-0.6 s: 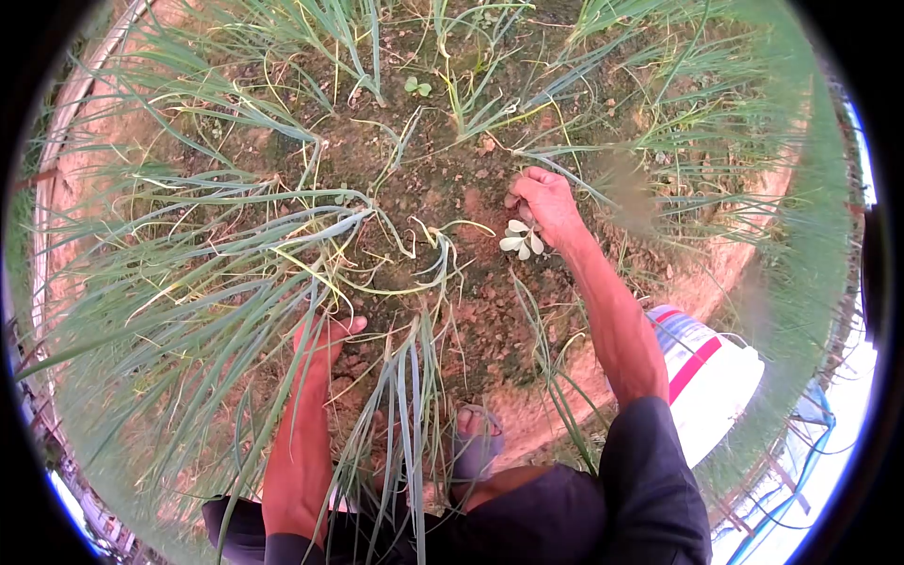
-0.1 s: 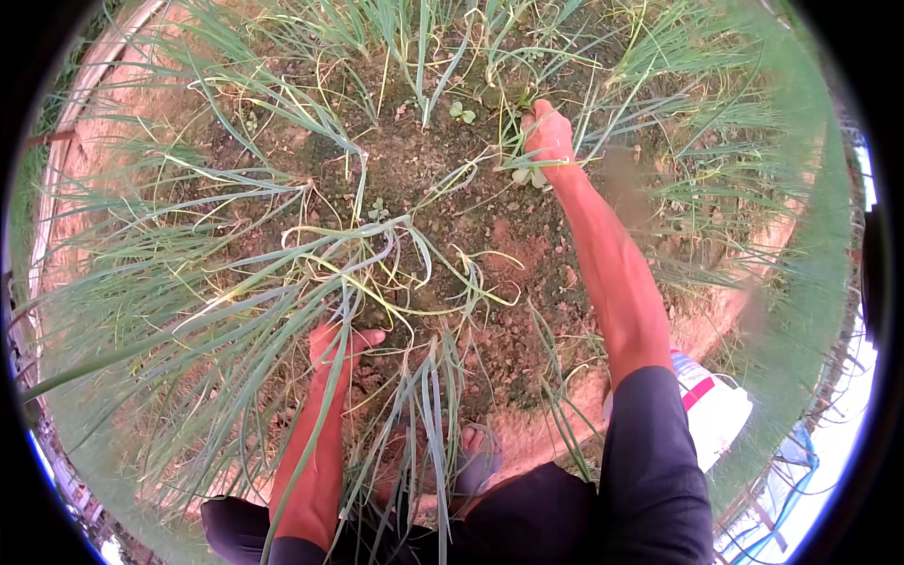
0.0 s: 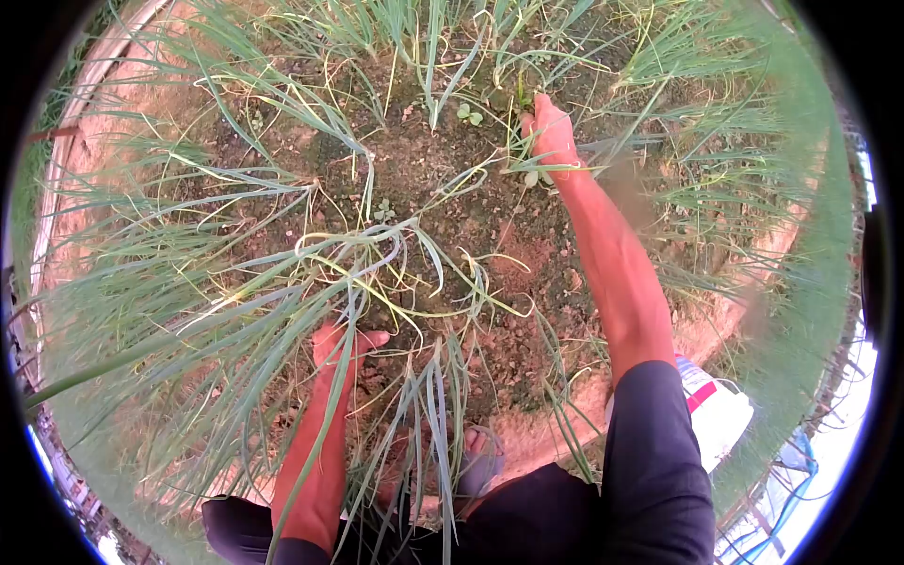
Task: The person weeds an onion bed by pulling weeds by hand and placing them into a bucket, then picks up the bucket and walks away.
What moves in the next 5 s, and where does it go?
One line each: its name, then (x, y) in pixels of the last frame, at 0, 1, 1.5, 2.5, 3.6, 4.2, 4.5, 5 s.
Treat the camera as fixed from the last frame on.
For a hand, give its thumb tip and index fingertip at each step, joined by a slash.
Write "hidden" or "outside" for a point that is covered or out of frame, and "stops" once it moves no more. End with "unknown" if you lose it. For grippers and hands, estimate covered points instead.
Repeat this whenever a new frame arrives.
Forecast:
white bucket with red stripes: (708, 412) (708, 412) (708, 412) (708, 412) (664, 446) (683, 453) (681, 471) (669, 453)
bunch of small leafy weeds: (531, 164) (451, 119) (365, 223) hidden hidden hidden hidden hidden
left hand: (386, 341)/(356, 316) (384, 345)/(347, 318) (378, 327)/(348, 309) (381, 335)/(355, 322) (325, 365)/(313, 362) (292, 462)/(284, 433) (313, 466)/(309, 433) (226, 520)/(226, 473)
right hand: (526, 117)/(536, 116) (450, 133)/(452, 119) (382, 219)/(377, 216) (380, 239)/(380, 233) (701, 469)/(714, 455) (678, 465)/(695, 448) (678, 482)/(689, 469) (667, 456)/(681, 450)

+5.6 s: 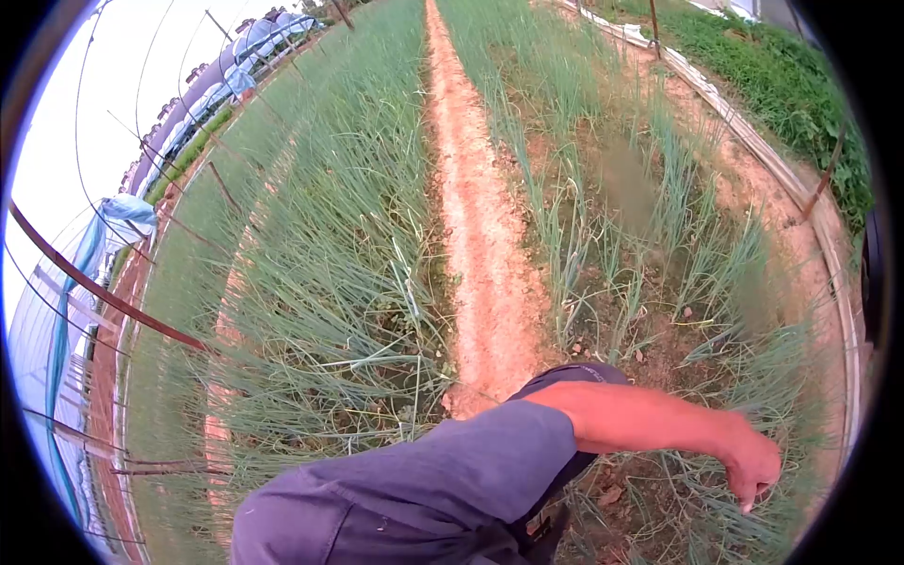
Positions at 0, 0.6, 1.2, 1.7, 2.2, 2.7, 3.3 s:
left hand: (743, 497)/(751, 497) (731, 511)/(739, 510) (700, 512)/(720, 507) (652, 550)/(667, 542) (550, 443)/(563, 433) (209, 469)/(214, 477) (180, 528)/(195, 529)
right hand: (662, 546)/(659, 559) outside outside outside unknown

